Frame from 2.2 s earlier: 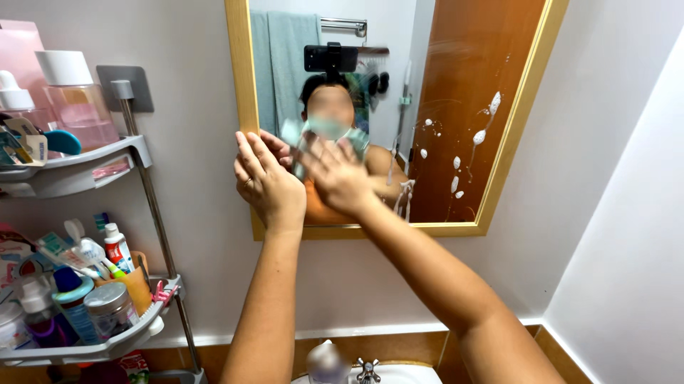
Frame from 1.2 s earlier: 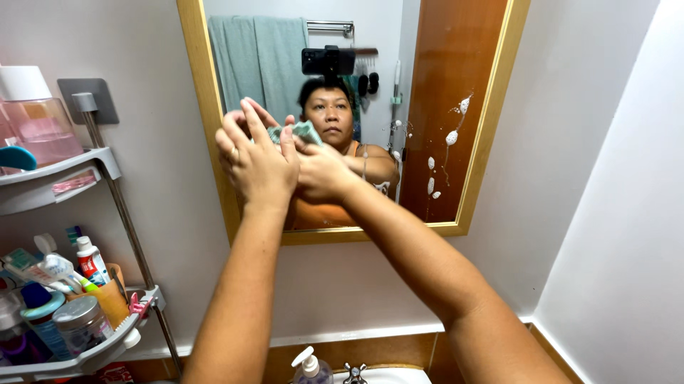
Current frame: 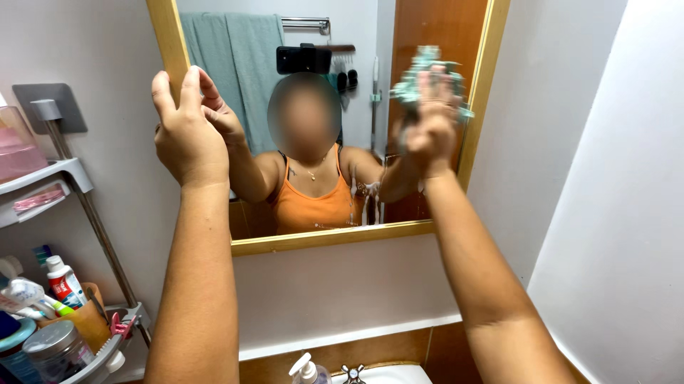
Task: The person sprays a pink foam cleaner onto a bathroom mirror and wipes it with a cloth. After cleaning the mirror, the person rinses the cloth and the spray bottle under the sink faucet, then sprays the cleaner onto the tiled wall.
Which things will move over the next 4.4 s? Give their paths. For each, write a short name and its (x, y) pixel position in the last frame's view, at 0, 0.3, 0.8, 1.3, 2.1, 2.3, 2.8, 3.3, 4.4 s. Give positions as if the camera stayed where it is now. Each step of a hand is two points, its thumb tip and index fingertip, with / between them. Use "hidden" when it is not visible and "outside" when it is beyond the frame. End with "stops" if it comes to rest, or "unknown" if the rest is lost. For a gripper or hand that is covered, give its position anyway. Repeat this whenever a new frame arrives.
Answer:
mint green cloth: (431, 87) (378, 115) (407, 126) (352, 180) (441, 195) (407, 230) (397, 233) (442, 196) (317, 235)
left hand: (195, 97)/(190, 73) (203, 103)/(198, 75) (198, 134)/(184, 96) (205, 137)/(192, 96) (207, 173)/(191, 135) (212, 195)/(195, 159) (217, 204)/(193, 170) (214, 207)/(190, 173) (215, 209)/(190, 176)
right hand: (413, 115)/(421, 74) (353, 142)/(358, 115) (398, 156)/(390, 121) (337, 209)/(336, 175) (431, 219)/(438, 184) (397, 253)/(398, 223) (396, 250)/(382, 235) (406, 219)/(437, 195) (312, 261)/(307, 244)

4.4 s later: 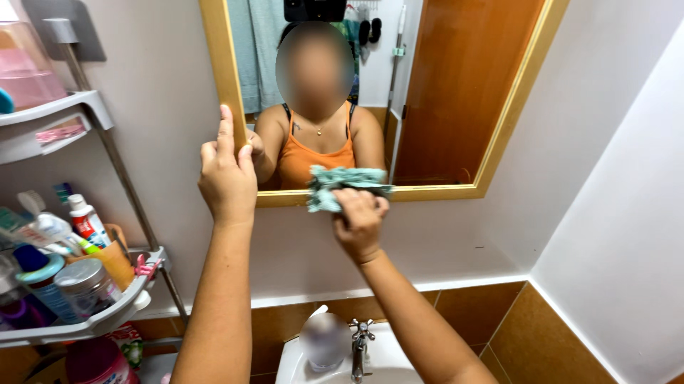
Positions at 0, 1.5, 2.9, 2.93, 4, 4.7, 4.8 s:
mint green cloth: (347, 185) (406, 186) (264, 118) (274, 137) (253, 89) (462, 125) (485, 122)
left hand: (246, 148)/(223, 109) (243, 157)/(221, 115) (240, 173)/(224, 132) (239, 174)/(224, 132) (234, 166)/(219, 140) (232, 118)/(215, 72) (233, 116)/(213, 66)
right hand: (340, 210)/(337, 193) (395, 203)/(395, 193) (259, 155)/(247, 114) (263, 173)/(247, 137) (243, 128)/(236, 80) (439, 156)/(462, 112) (456, 147)/(491, 110)

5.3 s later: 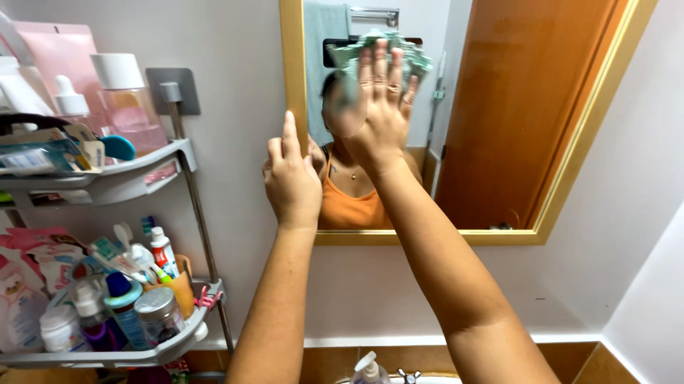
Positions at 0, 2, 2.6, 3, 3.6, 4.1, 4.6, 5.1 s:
mint green cloth: (379, 62) outside outside outside (331, 5) (586, 59) (404, 59) (339, 90)
left hand: (308, 158)/(286, 113) (308, 94)/(280, 50) (312, 100)/(283, 57) (304, 100)/(273, 59) (306, 102)/(280, 57) (303, 104)/(275, 64) (300, 116)/(280, 73) (305, 148)/(285, 109)
right hand: (356, 109)/(374, 53) outside outside outside (318, 54)/outside (552, 92)/(604, 42) (372, 104)/(398, 53) (329, 126)/(328, 82)

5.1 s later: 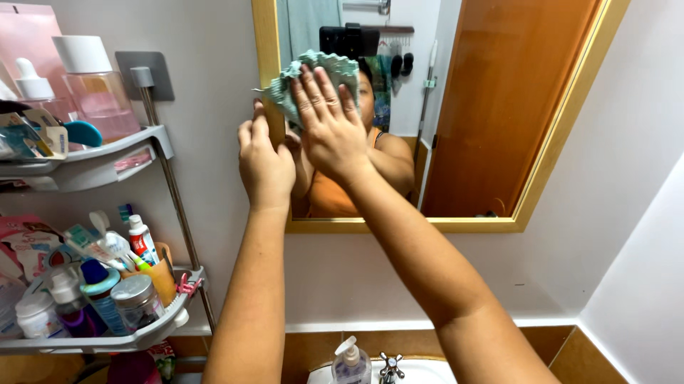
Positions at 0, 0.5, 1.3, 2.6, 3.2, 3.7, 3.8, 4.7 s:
mint green cloth: (311, 83) (531, 121) (302, 159) (300, 205) (506, 226) (311, 223) (309, 220) (515, 167)
left hand: (280, 142)/(257, 102) (275, 155)/(246, 115) (278, 203)/(254, 158) (275, 228)/(251, 196) (276, 227)/(257, 205) (266, 222)/(260, 206) (270, 221)/(258, 208) (277, 221)/(255, 203)
right hand: (302, 120)/(299, 75) (505, 152)/(545, 114) (297, 193)/(292, 159) (302, 233)/(290, 210) (492, 250)/(498, 219) (299, 252)/(291, 224) (297, 252)/(287, 226) (481, 183)/(511, 159)

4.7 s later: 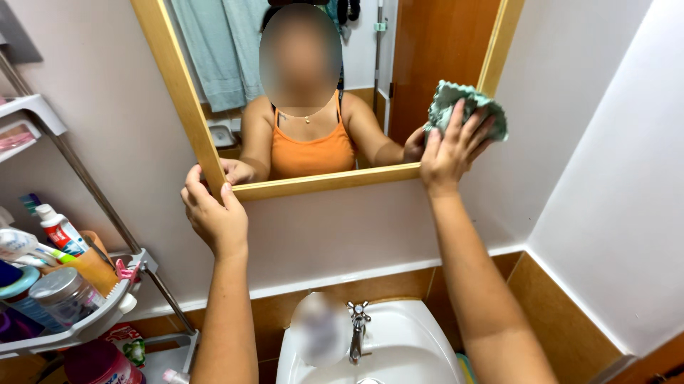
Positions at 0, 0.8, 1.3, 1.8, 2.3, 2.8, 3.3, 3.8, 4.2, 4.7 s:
mint green cloth: (466, 111) (251, 185) (257, 272) (262, 366) outside outside outside outside outside outside
pink spray bottle: (175, 378) (175, 378) (175, 378) (175, 378) (175, 378) (175, 378) (175, 378) (175, 378) outside outside
left hand: (226, 186)/(197, 168) (226, 220)/(204, 187) (244, 302)/(208, 264) (271, 379)/(248, 340) outside outside outside outside outside outside
right hand: (434, 130)/(462, 102) (246, 222)/(227, 206) (286, 264)/(248, 263) (289, 362)/(287, 377) outside outside outside outside outside/(208, 352) outside/(199, 373)

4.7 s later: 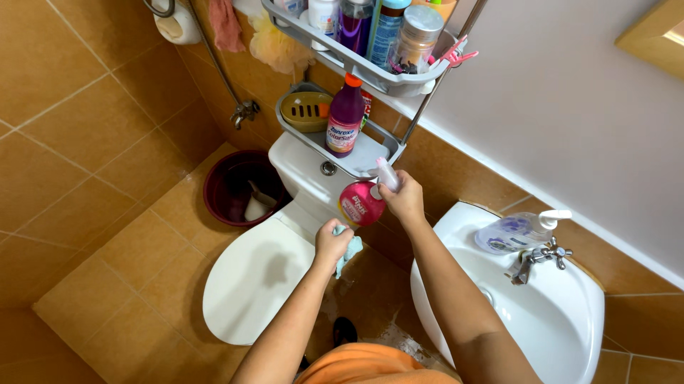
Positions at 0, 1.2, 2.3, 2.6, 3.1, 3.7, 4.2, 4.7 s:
mint green cloth: (348, 249) hidden hidden (438, 288) stops
pink spray bottle: (367, 198) (393, 236) (490, 291) stops
left hand: (350, 231)/(347, 232) (405, 265)/(375, 220) (484, 332)/(485, 266) (487, 324)/(513, 278) (487, 318)/(508, 276) (489, 321)/(500, 269) (491, 321)/(502, 266) (490, 322)/(495, 268)
right hand: (379, 186)/(390, 178) (383, 227)/(401, 205) (532, 296)/(546, 279) (531, 315)/(533, 306) (524, 317)/(520, 294) (516, 305)/(523, 286) (526, 303)/(525, 286) (524, 292)/(526, 286)

